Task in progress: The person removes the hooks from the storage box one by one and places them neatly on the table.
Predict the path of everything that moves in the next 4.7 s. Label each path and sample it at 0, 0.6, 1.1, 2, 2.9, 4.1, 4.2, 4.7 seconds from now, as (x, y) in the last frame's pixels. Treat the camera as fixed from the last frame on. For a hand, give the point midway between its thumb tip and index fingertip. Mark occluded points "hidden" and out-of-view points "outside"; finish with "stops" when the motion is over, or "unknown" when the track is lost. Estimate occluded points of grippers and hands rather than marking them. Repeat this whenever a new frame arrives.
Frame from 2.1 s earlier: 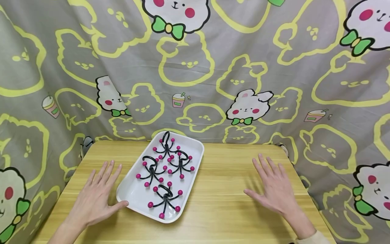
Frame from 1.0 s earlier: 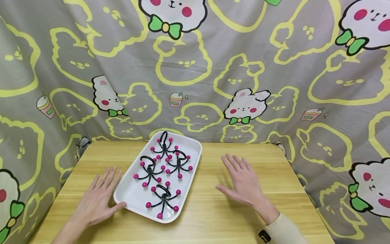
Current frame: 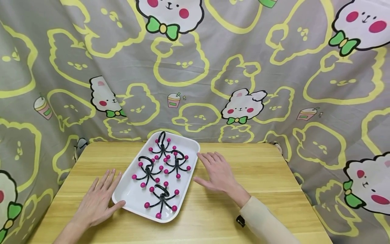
black hook with pink ball tips: (177, 163) (177, 163) (177, 163) (177, 163) (177, 163) (179, 160) (180, 158) (186, 153)
right hand: (195, 166) (188, 160) (182, 157) (177, 157) (177, 155) (179, 148) (179, 147) (188, 141)

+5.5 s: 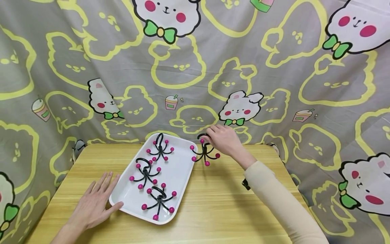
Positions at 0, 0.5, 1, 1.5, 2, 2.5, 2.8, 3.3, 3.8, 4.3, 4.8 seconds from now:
black hook with pink ball tips: (204, 149) (211, 152) (214, 154) stops
right hand: (206, 136) (214, 141) (217, 144) (217, 147) (218, 147) (218, 147) (216, 146) (206, 144) (192, 145) (177, 146) (169, 144)

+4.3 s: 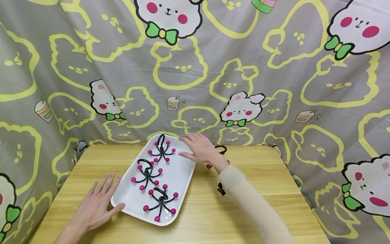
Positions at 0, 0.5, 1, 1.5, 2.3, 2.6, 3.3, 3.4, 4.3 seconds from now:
black hook with pink ball tips: (161, 149) (161, 149) (161, 149) (161, 149) (161, 149) (162, 150) (164, 151) (165, 151) (169, 153)
right hand: (179, 147) (170, 145) (163, 142) (158, 141) (158, 141) (159, 141) (162, 142) (163, 142) (166, 143)

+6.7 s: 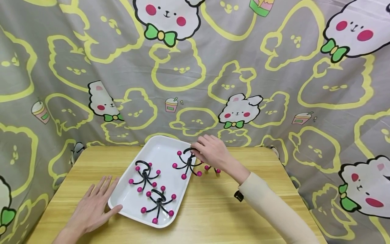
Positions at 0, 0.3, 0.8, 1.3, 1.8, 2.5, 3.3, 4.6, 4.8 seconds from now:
black hook with pink ball tips: (190, 161) (198, 166) (208, 171) (218, 176) (227, 175) (238, 171) (243, 166) (242, 162) (242, 162)
right hand: (192, 149) (202, 152) (215, 158) (226, 164) (237, 163) (247, 161) (251, 156) (250, 152) (250, 151)

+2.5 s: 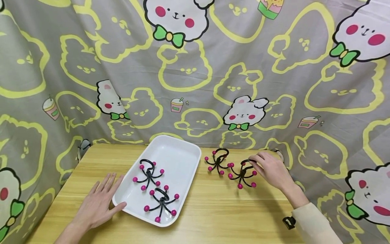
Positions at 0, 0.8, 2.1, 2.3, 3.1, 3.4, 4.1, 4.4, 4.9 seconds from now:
black hook with pink ball tips: (243, 173) (247, 168) (246, 164) stops
right hand: (252, 163) (256, 159) (254, 154) (254, 153) (243, 156) (235, 161) (199, 177) (187, 184) (169, 193)

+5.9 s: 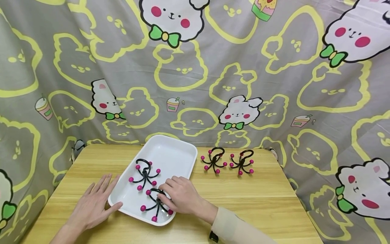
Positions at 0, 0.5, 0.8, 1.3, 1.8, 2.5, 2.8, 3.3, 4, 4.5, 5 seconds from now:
black hook with pink ball tips: (158, 201) (159, 200) (159, 200) (158, 199) (161, 197) (174, 194) (181, 193) (194, 193) (210, 195) (216, 193) (218, 192)
right hand: (158, 194) (157, 193) (157, 194) (156, 192) (160, 187) (174, 184) (182, 183) (196, 182) (213, 186) (220, 185) (221, 184)

